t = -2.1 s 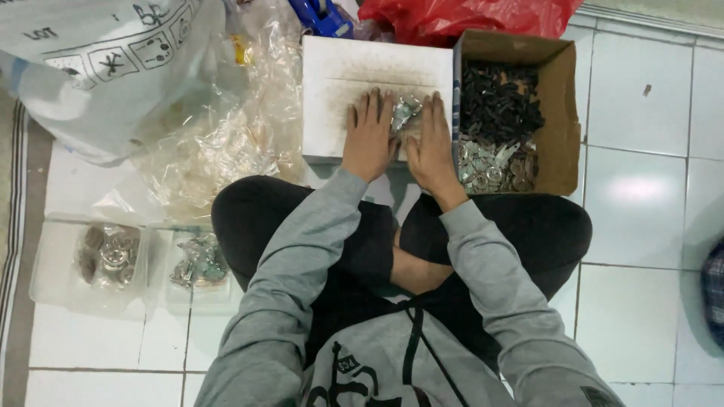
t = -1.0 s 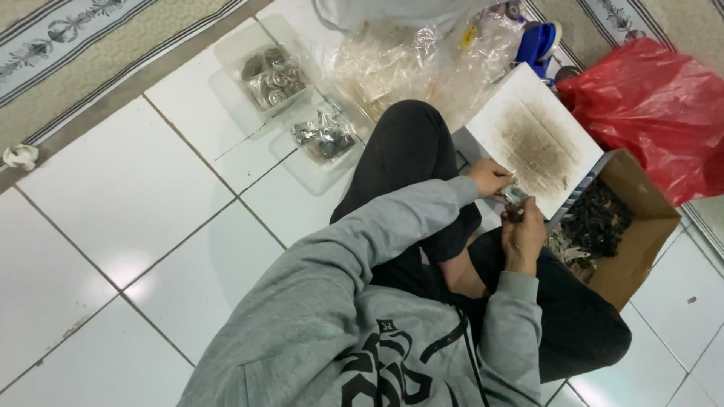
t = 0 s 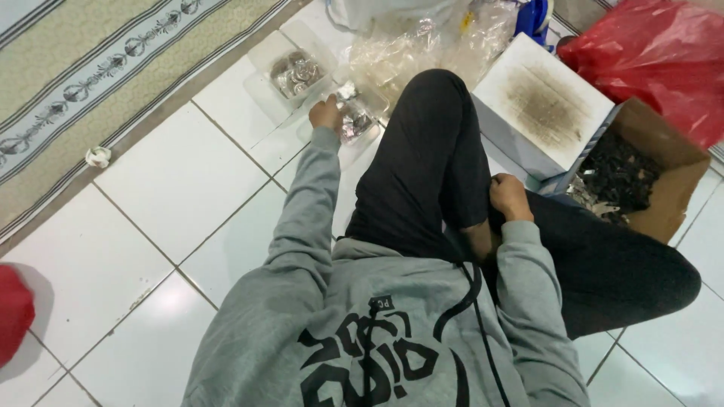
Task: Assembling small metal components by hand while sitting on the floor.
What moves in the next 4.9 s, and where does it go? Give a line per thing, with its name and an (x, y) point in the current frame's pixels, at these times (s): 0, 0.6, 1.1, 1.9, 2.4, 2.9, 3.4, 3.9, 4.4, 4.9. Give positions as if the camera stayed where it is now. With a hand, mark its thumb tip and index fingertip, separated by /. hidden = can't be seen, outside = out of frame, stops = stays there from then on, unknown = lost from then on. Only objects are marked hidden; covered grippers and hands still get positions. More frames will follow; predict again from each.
small clear packet of metal parts: (347, 95) (346, 111) stops
few small silver metal plates: hidden hidden hidden hidden hidden (599, 173) (552, 102) stops
left hand: (336, 96)/(330, 102) (449, 122)/(416, 100) (495, 143)/(495, 125) (591, 145)/(595, 145) (584, 141)/(587, 141) (590, 139)/(592, 137) (547, 98)/(550, 95) (537, 87)/(550, 83) (558, 84)/(562, 81) (562, 87)/(568, 85)
right hand: (491, 181)/(490, 179) (490, 196)/(489, 202) (492, 186)/(487, 195) (554, 201)/(585, 190) (550, 209)/(551, 201) (597, 183)/(601, 183) (545, 109)/(553, 104) (598, 115)/(592, 109) (549, 197)/(574, 194) (555, 201)/(563, 196)

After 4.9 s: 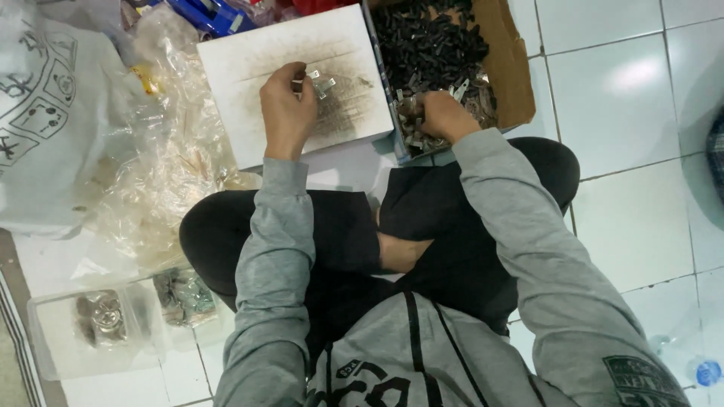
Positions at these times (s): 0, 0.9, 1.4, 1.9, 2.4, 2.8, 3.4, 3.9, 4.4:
few small silver metal plates: hidden (428, 108) (369, 88) (463, 80) (421, 89) (320, 81) (318, 85) stops
left hand: (305, 79)/(306, 64) (411, 106)/(416, 93) (375, 91)/(374, 78) (418, 100)/(427, 90) (409, 89)/(406, 68) (315, 89)/(315, 72) (316, 89)/(312, 83) (311, 73)/(310, 57) (322, 76)/(324, 64)
right hand: (422, 129)/(422, 114) (441, 106)/(445, 94) (380, 81)/(384, 67) (463, 75)/(466, 66) (415, 92)/(417, 79) (324, 88)/(322, 75) (337, 84)/(328, 73) (463, 82)/(470, 64) (407, 141)/(413, 94)

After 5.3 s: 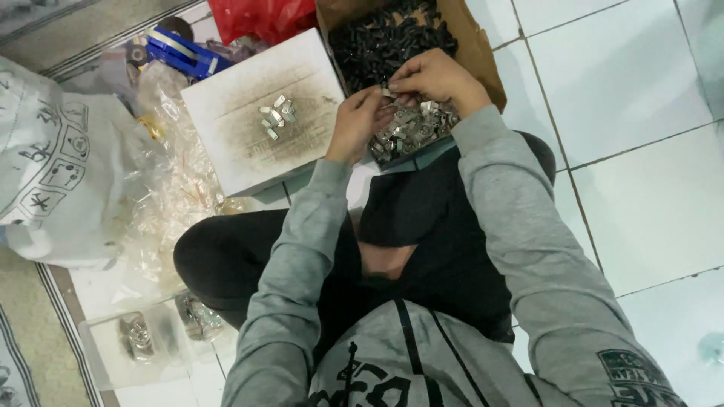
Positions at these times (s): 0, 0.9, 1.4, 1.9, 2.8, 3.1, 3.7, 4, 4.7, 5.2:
bunch of small silver metal plates: (386, 96) (341, 129) (346, 126) (346, 129) (387, 114) (409, 102) (409, 109) (411, 108) (377, 110) (310, 108)
left hand: (379, 89)/(385, 88) (336, 112)/(349, 114) (341, 112)/(351, 112) (342, 113)/(353, 113) (382, 103)/(390, 104) (409, 99)/(415, 101) (407, 96)/(408, 95) (409, 96)/(411, 93) (374, 104)/(381, 104) (288, 115)/(298, 100)
right hand: (388, 86)/(390, 90) (385, 116)/(367, 106) (405, 109)/(405, 105) (393, 126)/(374, 108) (417, 100)/(422, 103) (417, 103)/(418, 104) (430, 99)/(425, 97) (441, 100)/(438, 99) (389, 108)/(385, 104) (328, 99)/(316, 96)

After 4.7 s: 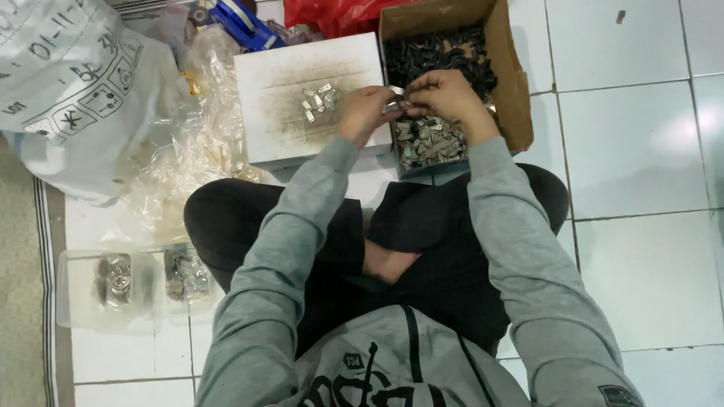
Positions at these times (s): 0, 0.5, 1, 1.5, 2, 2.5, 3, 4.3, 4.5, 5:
bunch of small silver metal plates: (397, 97) (334, 84) hidden hidden hidden hidden hidden hidden hidden hidden
bunch of small silver metal plates: hidden hidden hidden hidden (422, 99) (430, 102) (431, 94) (329, 75) (325, 79) hidden
left hand: (395, 91)/(401, 94) (313, 83)/(325, 74) (320, 64)/(329, 52) (395, 71)/(410, 68) (410, 92)/(420, 89) (425, 97)/(435, 97) (422, 86)/(437, 92) (313, 75)/(330, 69) (290, 88)/(303, 78) (324, 67)/(331, 55)
right hand: (408, 97)/(405, 94) (353, 80)/(343, 74) (418, 81)/(418, 68) (403, 139)/(394, 107) (428, 104)/(427, 105) (433, 101)/(430, 100) (435, 101)/(432, 104) (339, 72)/(330, 68) (349, 64)/(343, 59) (407, 58)/(409, 46)

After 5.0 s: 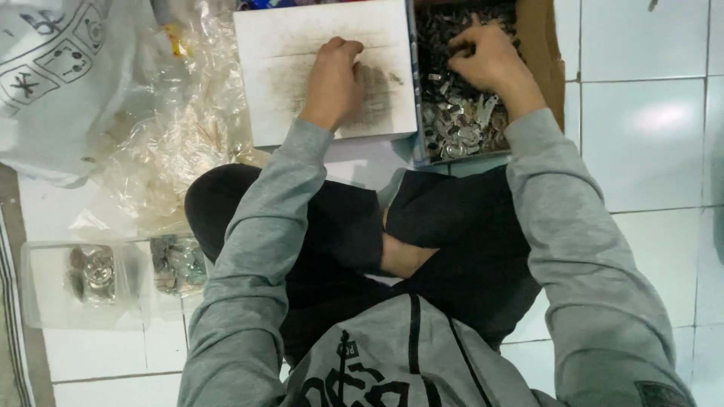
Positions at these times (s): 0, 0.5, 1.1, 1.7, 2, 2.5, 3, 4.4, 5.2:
few small silver metal plates: hidden hidden hidden (449, 104) (452, 103) (392, 102) (335, 87) hidden hidden
left hand: (353, 62)/(361, 48) (426, 117)/(430, 120) (429, 115)/(436, 118) (430, 114)/(432, 113) (443, 113)/(443, 106) (391, 113)/(394, 104) (315, 86)/(324, 75) (410, 90)/(411, 79) (432, 101)/(436, 100)
right hand: (450, 59)/(450, 43) (485, 118)/(489, 121) (474, 115)/(458, 111) (465, 105)/(462, 108) (469, 106)/(463, 109) (396, 103)/(395, 100) (368, 83)/(362, 78) (440, 121)/(434, 100) (448, 110)/(447, 113)

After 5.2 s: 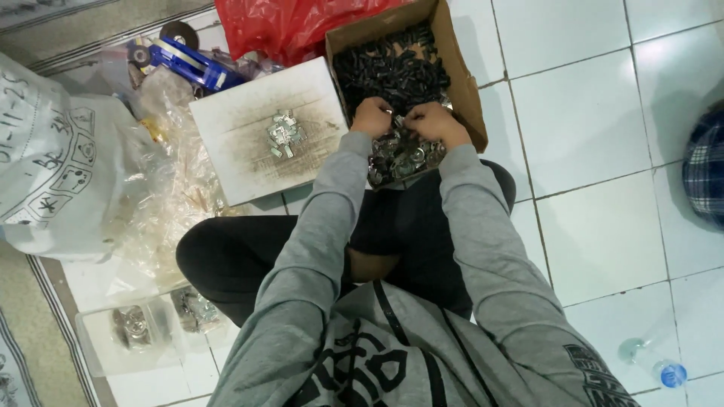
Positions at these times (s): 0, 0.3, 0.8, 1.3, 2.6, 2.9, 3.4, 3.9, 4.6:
handful of small silver metal plates: (395, 116) (400, 120) (379, 109) (362, 129) (351, 143) (345, 150) (327, 156) (329, 156) (324, 140)
left hand: (389, 114)/(393, 111) (402, 115)/(400, 114) (379, 107)/(387, 102) (357, 130)/(369, 116) (348, 147)/(357, 134) (340, 151)/(349, 139) (324, 155)/(332, 144) (327, 154)/(335, 144) (322, 143)/(326, 127)
right hand: (403, 122)/(404, 123) (403, 122)/(403, 117) (406, 133)/(397, 117) (408, 132)/(396, 125) (380, 126)/(391, 117) (386, 127)/(387, 117) (391, 130)/(389, 117) (389, 126)/(383, 112) (348, 118)/(350, 113)

